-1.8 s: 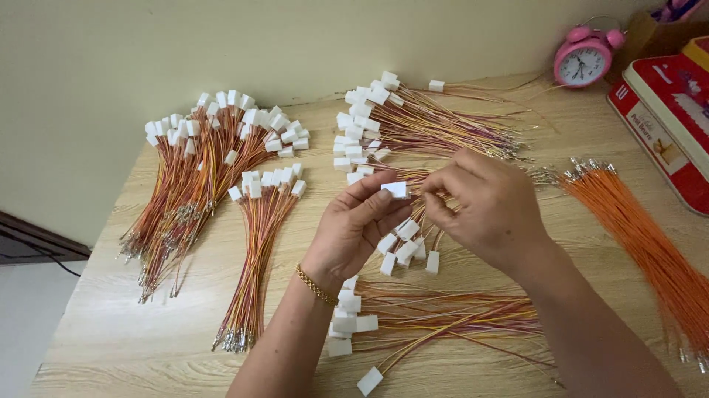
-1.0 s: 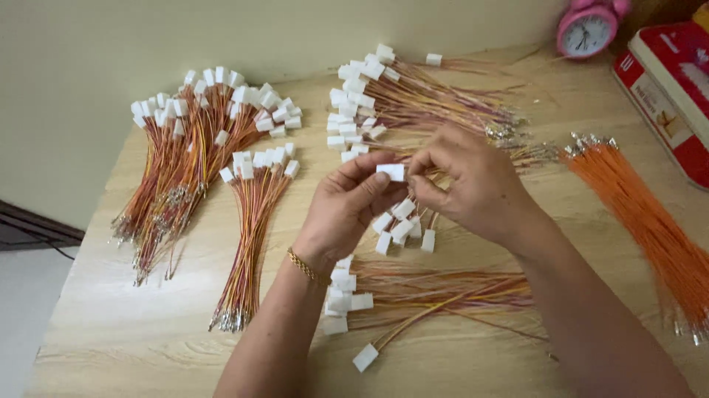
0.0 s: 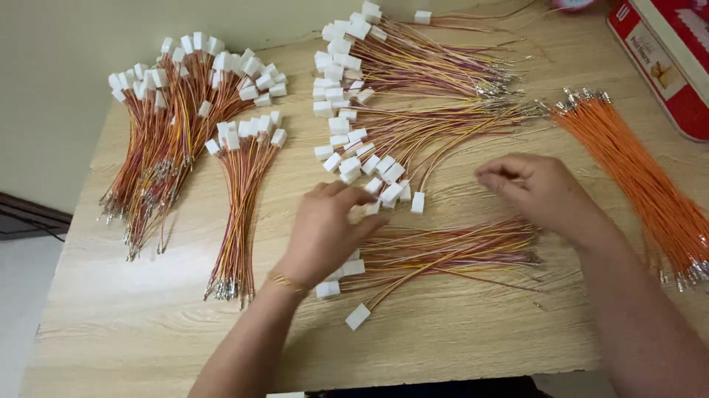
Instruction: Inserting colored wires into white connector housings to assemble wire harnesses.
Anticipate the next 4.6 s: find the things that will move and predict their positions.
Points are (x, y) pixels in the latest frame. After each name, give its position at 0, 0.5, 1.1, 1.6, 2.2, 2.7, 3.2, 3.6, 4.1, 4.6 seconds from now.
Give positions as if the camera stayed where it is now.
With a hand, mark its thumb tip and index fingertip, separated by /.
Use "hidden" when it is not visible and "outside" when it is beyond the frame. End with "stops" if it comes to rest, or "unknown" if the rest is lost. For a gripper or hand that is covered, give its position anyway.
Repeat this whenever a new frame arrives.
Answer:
white connector with colored wires: hidden (368, 165) (345, 139) (356, 148) (357, 154) (359, 154) (366, 159) (365, 159) (373, 164) (369, 157)
single orange wire: hidden hidden hidden hidden (566, 133) (426, 157) (428, 158) (426, 162) (414, 169) (417, 155)
left hand: (387, 220)/(373, 205) (373, 176)/(374, 155) (331, 140)/(331, 123) (345, 156)/(351, 142) (346, 161)/(352, 145) (344, 158)/(353, 142) (352, 161)/(361, 145) (352, 162)/(359, 148) (361, 167)/(368, 150) (356, 160)/(360, 145)
right hand: (487, 181)/(483, 178) (609, 120)/(614, 117) (612, 98)/(618, 106) (619, 108)/(618, 110) (539, 92)/(540, 82) (402, 161)/(400, 151) (404, 156)/(403, 150) (405, 157)/(405, 152) (398, 163)/(397, 162) (401, 161)/(403, 148)

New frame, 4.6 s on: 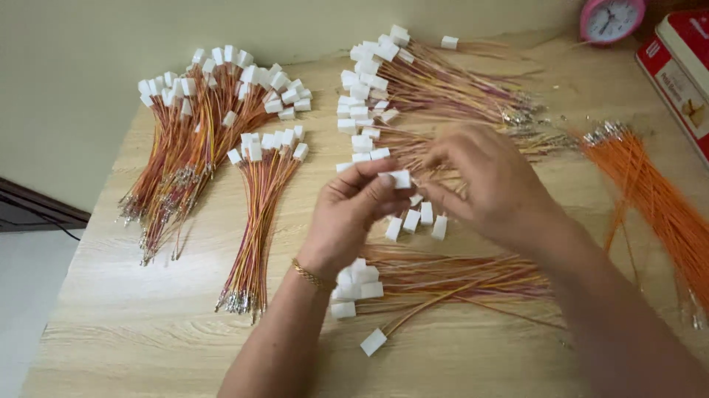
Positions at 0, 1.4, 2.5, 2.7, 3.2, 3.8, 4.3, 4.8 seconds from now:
white connector with colored wires: (399, 179) hidden (361, 264) stops
white connector with colored wires: hidden (429, 202) (372, 164) (372, 164) (379, 170) (382, 170) (383, 170) (390, 177)
single orange wire: hidden hidden hidden hidden (454, 175) (452, 178) (450, 181) (443, 186)
left hand: (385, 181)/(389, 166) (432, 213)/(409, 201) (360, 171)/(367, 152) (360, 170)/(367, 154) (365, 173)/(373, 154) (369, 173)/(377, 157) (370, 173)/(379, 157) (380, 181)/(385, 163)
right hand: (432, 185)/(434, 172) (641, 157)/(645, 151) unknown

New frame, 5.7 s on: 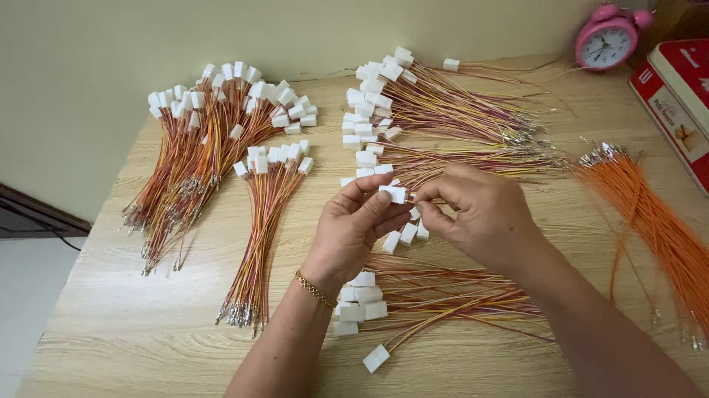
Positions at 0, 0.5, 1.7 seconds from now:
left hand: (385, 196)/(389, 180) (386, 194)/(389, 177) (437, 237)/(411, 212)
right hand: (421, 203)/(422, 210) (430, 200)/(435, 181) (651, 188)/(652, 184)

